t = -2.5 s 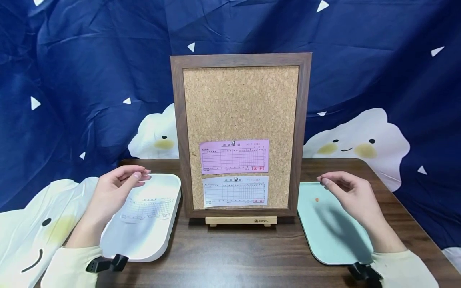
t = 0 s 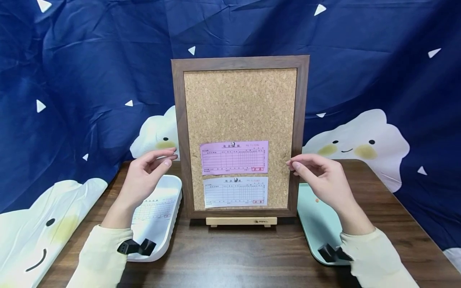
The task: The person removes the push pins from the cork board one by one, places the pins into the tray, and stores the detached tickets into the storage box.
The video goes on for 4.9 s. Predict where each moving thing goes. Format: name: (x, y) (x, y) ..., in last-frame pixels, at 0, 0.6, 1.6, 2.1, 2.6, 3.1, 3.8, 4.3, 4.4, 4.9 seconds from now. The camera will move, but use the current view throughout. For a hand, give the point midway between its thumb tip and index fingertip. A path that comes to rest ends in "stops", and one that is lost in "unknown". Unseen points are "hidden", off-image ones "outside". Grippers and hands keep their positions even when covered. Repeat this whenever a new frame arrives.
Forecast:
left hand: (177, 157) (184, 156) (191, 153) (194, 153) (200, 153) (205, 151) (209, 154) stops
right hand: (298, 164) (287, 164) (277, 158) (275, 155) (273, 153) (269, 151) (260, 150) (254, 149) (253, 148) (247, 147)

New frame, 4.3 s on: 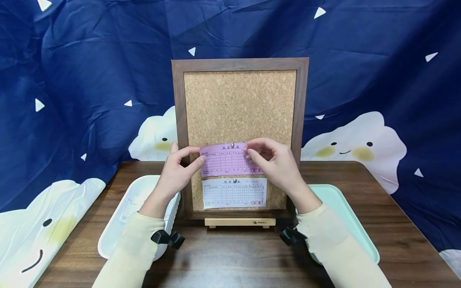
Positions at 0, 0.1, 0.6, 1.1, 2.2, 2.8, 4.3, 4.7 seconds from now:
right hand: (253, 150) (252, 149) (246, 148) (241, 149) (236, 146) stops

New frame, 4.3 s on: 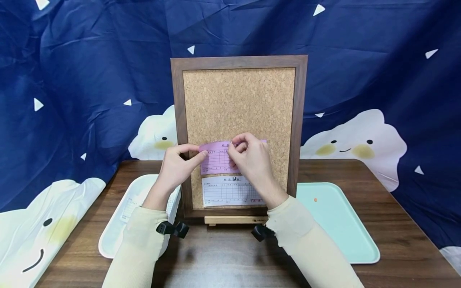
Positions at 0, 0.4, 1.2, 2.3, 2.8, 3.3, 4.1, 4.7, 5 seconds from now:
pink paper ticket: (232, 158) (232, 158) (232, 158) (232, 158) (232, 157) (229, 158) (222, 159) (215, 156) (211, 154)
left hand: (210, 152) (210, 152) (211, 152) (211, 152) (211, 153) (209, 154) (202, 152) (195, 149) (191, 148)
right hand: (236, 145) (236, 145) (237, 145) (238, 147) (239, 147) (242, 148) (248, 148) (255, 148) (256, 148)

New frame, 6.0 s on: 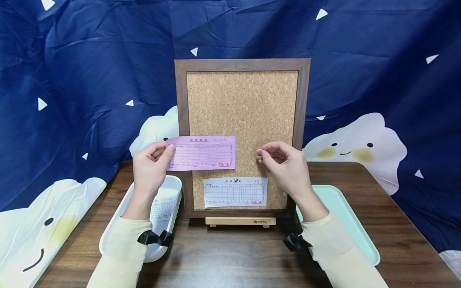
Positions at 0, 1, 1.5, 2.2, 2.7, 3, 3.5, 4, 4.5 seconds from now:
pink paper ticket: (200, 154) (192, 151) (188, 150) (184, 151) (181, 153) (177, 154) (174, 156) (169, 159) (163, 164)
left hand: (179, 147) (170, 145) (166, 145) (163, 146) (159, 149) (155, 150) (152, 152) (148, 154) (142, 159)
right hand: (267, 152) (278, 153) (284, 153) (295, 156) (305, 160) (307, 163) (314, 167) (317, 172) (320, 177)

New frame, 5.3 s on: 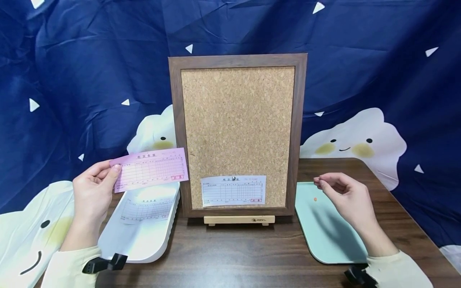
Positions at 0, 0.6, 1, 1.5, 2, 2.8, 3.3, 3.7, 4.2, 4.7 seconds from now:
pink paper ticket: (149, 170) (144, 175) (141, 180) (138, 185) (134, 192) (136, 207) (139, 210) (140, 211) (142, 217) (142, 217)
black push pin: hidden (318, 188) (319, 192) (319, 196) (319, 200) (318, 205) (318, 206) (320, 209) (320, 218) (320, 218)
left hand: (127, 164) (122, 170) (119, 173) (117, 178) (116, 184) (118, 196) (124, 199) (126, 199) (123, 194) (125, 187)
right hand: (324, 180) (326, 186) (328, 190) (328, 195) (327, 199) (324, 205) (325, 206) (327, 207) (328, 205) (333, 197)

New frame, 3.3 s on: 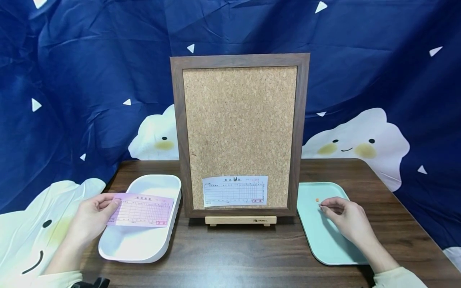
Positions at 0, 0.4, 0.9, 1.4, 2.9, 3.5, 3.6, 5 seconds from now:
black push pin: (320, 207) (322, 210) (322, 219) (322, 219) (322, 219) (322, 219) (322, 219) hidden
left hand: (125, 199) (127, 199) (125, 193) (126, 187) (155, 184) (164, 184) (165, 184) (186, 181)
right hand: (327, 207) (329, 208) (330, 206) (335, 198) (326, 189) (318, 186) (317, 186) (301, 182)

